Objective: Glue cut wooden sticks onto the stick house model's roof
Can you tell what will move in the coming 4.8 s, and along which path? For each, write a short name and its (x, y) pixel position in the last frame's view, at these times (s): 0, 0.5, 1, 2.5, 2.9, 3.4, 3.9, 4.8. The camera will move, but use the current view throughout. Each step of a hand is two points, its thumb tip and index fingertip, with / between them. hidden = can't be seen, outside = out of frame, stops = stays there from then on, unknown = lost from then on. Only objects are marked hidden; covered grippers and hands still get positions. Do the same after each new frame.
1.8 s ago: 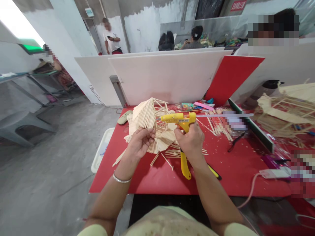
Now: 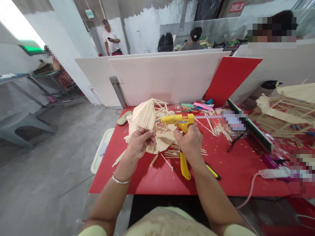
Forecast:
yellow hot glue gun: (181, 121) (181, 121) (181, 121) (181, 121) (183, 120) (185, 122) (187, 124) (212, 139)
left hand: (156, 132)/(153, 133) (155, 132)/(152, 133) (155, 131)/(152, 133) (154, 131)/(152, 134) (154, 133)/(152, 133) (142, 139)/(144, 138) (147, 145)/(149, 146) (184, 158)/(181, 159)
right hand: (178, 129)/(183, 125) (178, 129)/(182, 125) (178, 129)/(182, 125) (178, 129)/(182, 127) (176, 127)/(182, 127) (181, 132)/(184, 137) (184, 134)/(185, 139) (209, 151)/(209, 151)

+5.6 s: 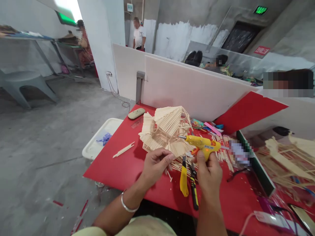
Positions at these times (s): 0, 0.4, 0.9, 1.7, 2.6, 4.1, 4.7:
yellow hot glue gun: (204, 144) (196, 139) (212, 147) (226, 158) (219, 156) (223, 167) (215, 181)
left hand: (174, 155)/(173, 159) (152, 152)/(153, 157) (178, 160)/(176, 164) (213, 177)/(209, 180) (208, 177)/(203, 181) (197, 186)/(193, 189) (184, 182)/(182, 185)
right hand: (199, 152)/(199, 156) (191, 147)/(192, 151) (207, 155)/(206, 159) (223, 166)/(223, 173) (216, 165)/(217, 172) (221, 178)/(224, 178) (221, 191)/(218, 183)

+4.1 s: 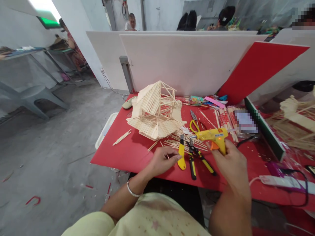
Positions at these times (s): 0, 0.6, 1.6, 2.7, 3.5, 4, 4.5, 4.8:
yellow hot glue gun: (215, 136) (214, 152) (202, 157) (193, 154) stops
thin cut wooden stick: hidden (172, 154) (165, 154) (152, 145) (155, 147) (156, 153) (157, 145) (157, 144)
left hand: (182, 156)/(180, 160) (176, 156)/(175, 159) (168, 155)/(169, 158) (148, 148)/(148, 148) (150, 150)/(149, 152) (150, 156)/(150, 157) (157, 148)/(157, 146) (162, 145)/(165, 138)
right hand: (212, 147)/(217, 146) (218, 161)/(216, 153) (208, 164)/(204, 159) (154, 152)/(151, 148) (154, 152)/(154, 152) (156, 155)/(156, 160) (172, 146)/(171, 146) (173, 138)/(171, 137)

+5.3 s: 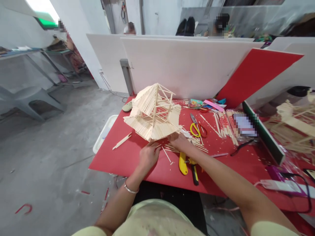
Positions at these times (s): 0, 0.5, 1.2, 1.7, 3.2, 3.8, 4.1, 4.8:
yellow hot glue gun: (192, 161) (192, 161) (192, 161) (192, 161) (192, 161) (192, 161) (192, 161) (202, 162)
thin cut wooden stick: (158, 147) (174, 145) (156, 121) (152, 116) (149, 114) (150, 114) stops
left hand: (159, 147)/(161, 145) (174, 149)/(176, 150) (157, 122)/(155, 123) (152, 118)/(152, 117) (148, 115)/(149, 118) (149, 115)/(148, 119) (150, 115)/(148, 118) (152, 116)/(151, 117)
right hand: (172, 139)/(169, 137) (184, 141)/(179, 137) (160, 119)/(159, 113) (155, 114)/(152, 109) (152, 114)/(155, 107) (152, 114)/(152, 113) (156, 116)/(155, 113) (209, 170)/(210, 163)

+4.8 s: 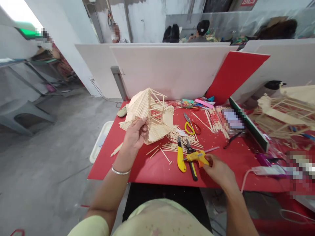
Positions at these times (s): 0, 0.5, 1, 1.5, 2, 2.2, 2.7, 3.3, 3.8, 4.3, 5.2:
yellow hot glue gun: (199, 157) (209, 149) (183, 109) (173, 107) (173, 107) (170, 109) (169, 109) (170, 108) (171, 108) stops
right hand: (206, 164)/(206, 157) (209, 157)/(211, 155) (175, 118)/(185, 116) (172, 116)/(177, 112) (172, 116)/(176, 112) (171, 117)/(175, 113) (170, 118)/(174, 113) (170, 117)/(174, 113) (171, 117)/(175, 114) stops

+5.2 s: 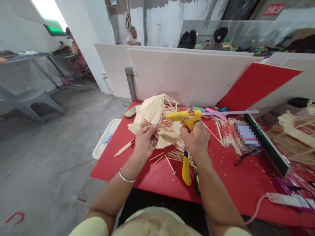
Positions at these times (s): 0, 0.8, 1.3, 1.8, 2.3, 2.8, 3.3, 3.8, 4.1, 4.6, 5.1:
yellow hot glue gun: (188, 117) (188, 119) (189, 118) (188, 118) (188, 118) (187, 118) (187, 118) (187, 118) (187, 118) (190, 119) (213, 137)
left hand: (158, 125)/(156, 128) (156, 126)/(156, 128) (156, 126)/(157, 128) (156, 126)/(156, 128) (156, 126)/(157, 127) (156, 127)/(155, 128) (156, 127)/(155, 128) (156, 127)/(155, 128) (156, 127)/(155, 128) (150, 131)/(151, 129) (163, 149)/(162, 146)
right hand: (186, 127)/(190, 124) (186, 128)/(189, 125) (186, 127)/(191, 125) (185, 127)/(189, 124) (185, 127)/(189, 124) (185, 127)/(189, 124) (185, 127)/(189, 124) (186, 127)/(189, 124) (185, 127)/(190, 124) (181, 127)/(189, 126) (210, 145)/(214, 152)

